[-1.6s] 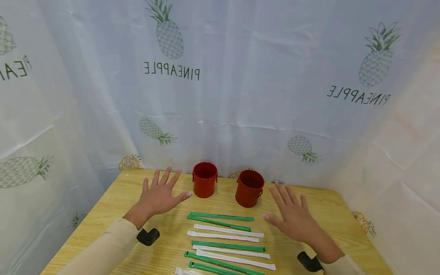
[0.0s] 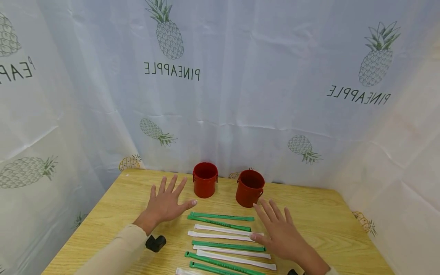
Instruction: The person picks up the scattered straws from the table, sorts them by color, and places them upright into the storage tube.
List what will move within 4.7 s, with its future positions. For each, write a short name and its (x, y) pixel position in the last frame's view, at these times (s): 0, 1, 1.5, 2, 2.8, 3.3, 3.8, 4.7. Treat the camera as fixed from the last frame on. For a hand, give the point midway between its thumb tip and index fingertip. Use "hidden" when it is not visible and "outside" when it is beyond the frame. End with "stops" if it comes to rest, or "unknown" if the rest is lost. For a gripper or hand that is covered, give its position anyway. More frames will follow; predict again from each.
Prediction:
right hand: (253, 221) (240, 232) (231, 239) (223, 245) (217, 251) (215, 251) (215, 251) (220, 236)

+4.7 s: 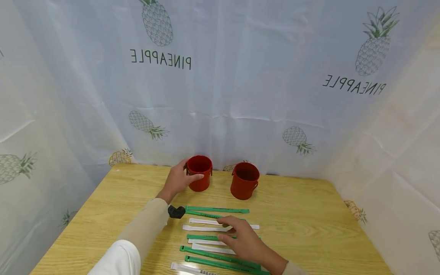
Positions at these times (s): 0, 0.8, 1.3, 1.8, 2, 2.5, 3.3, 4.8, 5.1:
white paper-wrapped straw: (217, 229) (217, 229) (217, 229) (219, 228) (219, 229) (219, 230) (228, 180) (194, 158) (192, 168)
right hand: (216, 231) (230, 232) (231, 233) (232, 233) (231, 233) (233, 236) (237, 198) (197, 168) (203, 169)

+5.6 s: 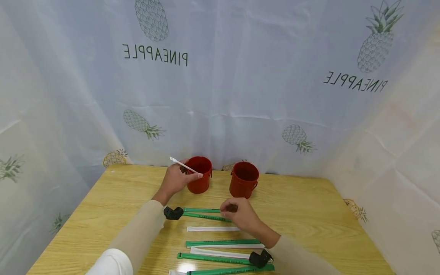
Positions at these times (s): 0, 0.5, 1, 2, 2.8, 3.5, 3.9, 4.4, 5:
white paper-wrapped straw: (222, 228) (222, 228) (222, 234) (220, 187) (206, 149) (196, 144) (193, 150) (189, 160) (187, 169)
right hand: (219, 214) (226, 230) (226, 237) (227, 197) (206, 158) (197, 151) (193, 158) (191, 168) (200, 173)

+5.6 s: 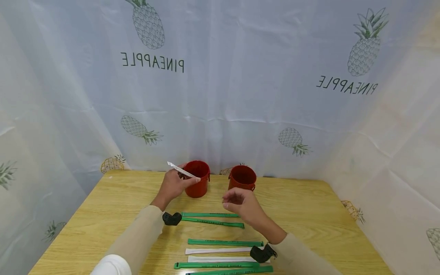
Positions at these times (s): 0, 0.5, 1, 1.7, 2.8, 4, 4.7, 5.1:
white paper-wrapped straw: (223, 251) (223, 251) (223, 252) (229, 213) (212, 151) (184, 174) stops
right hand: (222, 205) (233, 247) (233, 257) (239, 227) (210, 166) (218, 202) (237, 266) (237, 269)

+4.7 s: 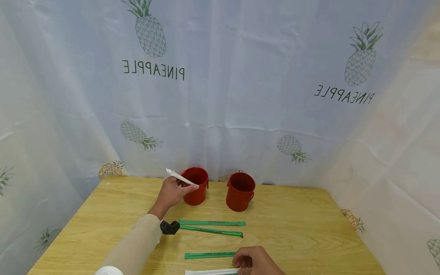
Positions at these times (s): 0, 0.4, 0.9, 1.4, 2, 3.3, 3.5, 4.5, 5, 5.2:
white paper-wrapped straw: (223, 272) (224, 273) (226, 258) (226, 219) (215, 183) (187, 173) (183, 177) stops
right hand: (235, 274) outside (237, 266) (233, 230) (217, 196) (190, 183) (193, 185) unknown

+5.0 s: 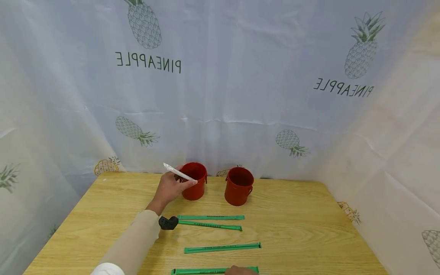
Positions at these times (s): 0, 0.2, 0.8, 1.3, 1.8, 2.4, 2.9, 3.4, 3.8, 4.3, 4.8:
white wrapped straw with printed text: hidden hidden (220, 242) (217, 197) (208, 152) (192, 155) (185, 164) (185, 173) stops
left hand: (190, 176) (190, 176) (191, 176) (190, 176) (191, 176) (192, 175) (191, 175) (191, 179) (186, 176) (183, 187) (209, 196)

